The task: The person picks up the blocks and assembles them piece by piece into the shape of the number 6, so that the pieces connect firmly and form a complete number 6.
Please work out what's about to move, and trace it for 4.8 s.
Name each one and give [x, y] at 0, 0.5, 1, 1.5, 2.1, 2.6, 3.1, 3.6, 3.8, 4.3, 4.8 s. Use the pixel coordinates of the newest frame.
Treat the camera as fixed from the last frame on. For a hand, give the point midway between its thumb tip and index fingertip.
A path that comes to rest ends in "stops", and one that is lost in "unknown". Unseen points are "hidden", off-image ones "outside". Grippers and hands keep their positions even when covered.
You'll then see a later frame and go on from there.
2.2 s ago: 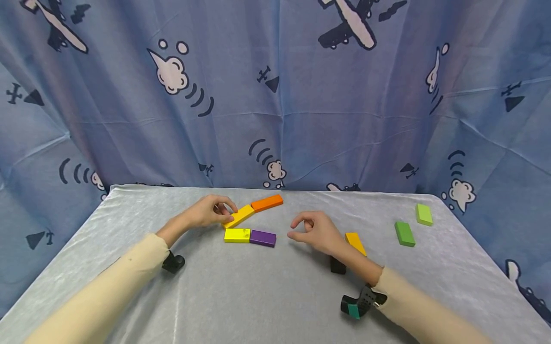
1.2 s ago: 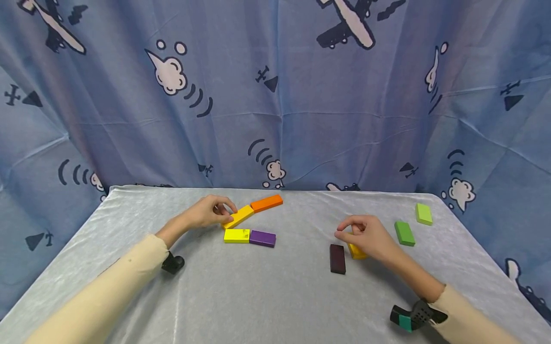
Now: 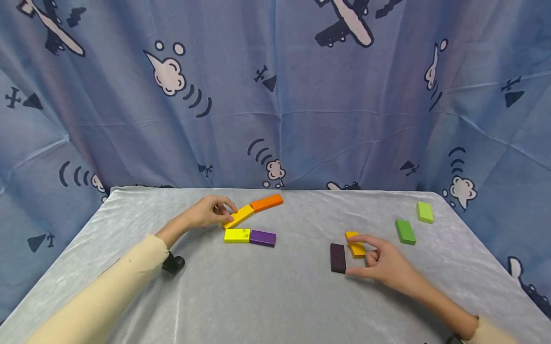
dark purple block: [337, 258] [337, 258] [338, 258] [336, 259] [333, 257] [322, 251] [308, 251] [296, 253] [292, 253] [285, 254] [277, 259]
right hand: [356, 254] [350, 256] [349, 258] [348, 259] [343, 257] [333, 251] [319, 250] [306, 252] [303, 252] [296, 253] [288, 259]

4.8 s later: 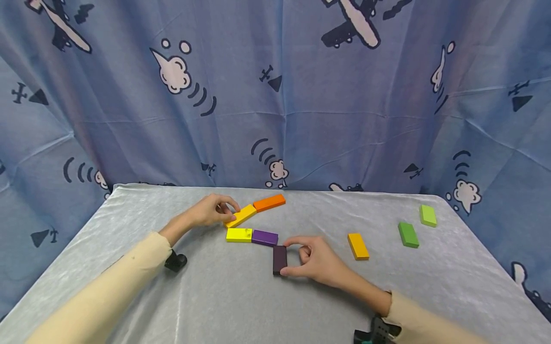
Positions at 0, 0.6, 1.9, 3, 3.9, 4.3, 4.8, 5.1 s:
right hand: [291, 260] [286, 260] [285, 259] [324, 247] [371, 242] [384, 241] [393, 239] [404, 235]

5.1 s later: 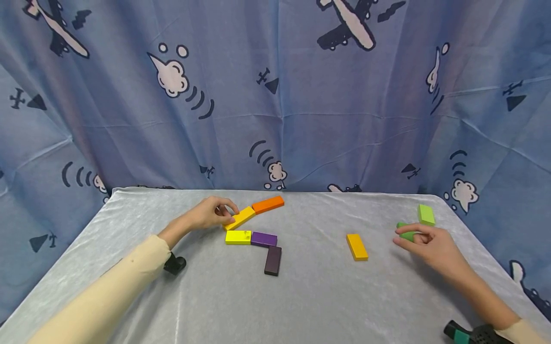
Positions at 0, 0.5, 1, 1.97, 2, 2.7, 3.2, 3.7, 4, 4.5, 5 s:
green block: [406, 234] [406, 234] [406, 234] [403, 231] [403, 231] [372, 234] [349, 241] [335, 253] [329, 260] [320, 267] [301, 276]
right hand: [403, 235] [416, 234] [415, 232] [411, 230] [410, 230] [381, 233] [360, 240] [344, 252] [337, 259] [328, 266] [310, 275]

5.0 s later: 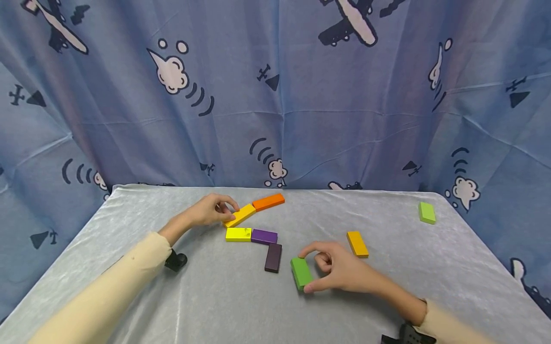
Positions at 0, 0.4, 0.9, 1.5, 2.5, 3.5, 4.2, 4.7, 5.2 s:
green block: [301, 273] [285, 280] [266, 286] [259, 288] [257, 285] [254, 286] [253, 281] stops
right hand: [311, 272] [294, 280] [275, 285] [266, 288] [268, 286] [268, 283] stops

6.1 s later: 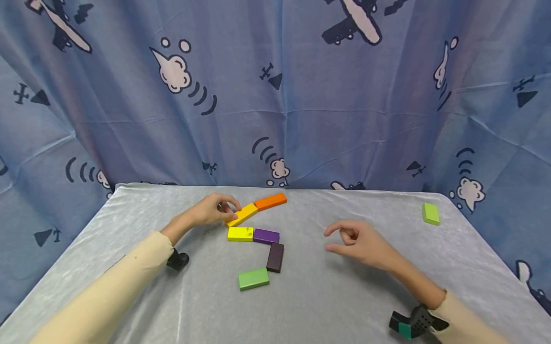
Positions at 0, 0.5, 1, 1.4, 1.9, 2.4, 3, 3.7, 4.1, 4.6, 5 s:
yellow-orange block: [360, 245] [360, 245] [360, 245] [360, 245] [360, 245] [359, 245] [353, 241] [333, 241] [323, 242] [303, 243] [286, 245]
right hand: [335, 242] [371, 232] [375, 235] [373, 240] [370, 243] [369, 243] [364, 239] [345, 240] [335, 240] [314, 241] [298, 244]

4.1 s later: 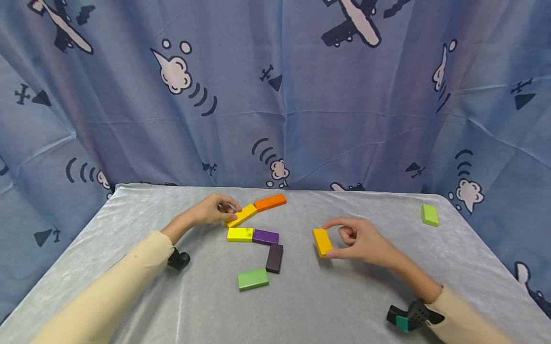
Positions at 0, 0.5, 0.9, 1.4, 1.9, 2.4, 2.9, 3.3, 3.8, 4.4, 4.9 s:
yellow-orange block: [323, 243] [302, 243] [286, 245] [271, 250] [259, 254] [245, 259] [230, 265] [226, 266] [222, 269] stops
right hand: [334, 241] [313, 242] [297, 245] [282, 248] [270, 253] [255, 257] [240, 264] [236, 265] stops

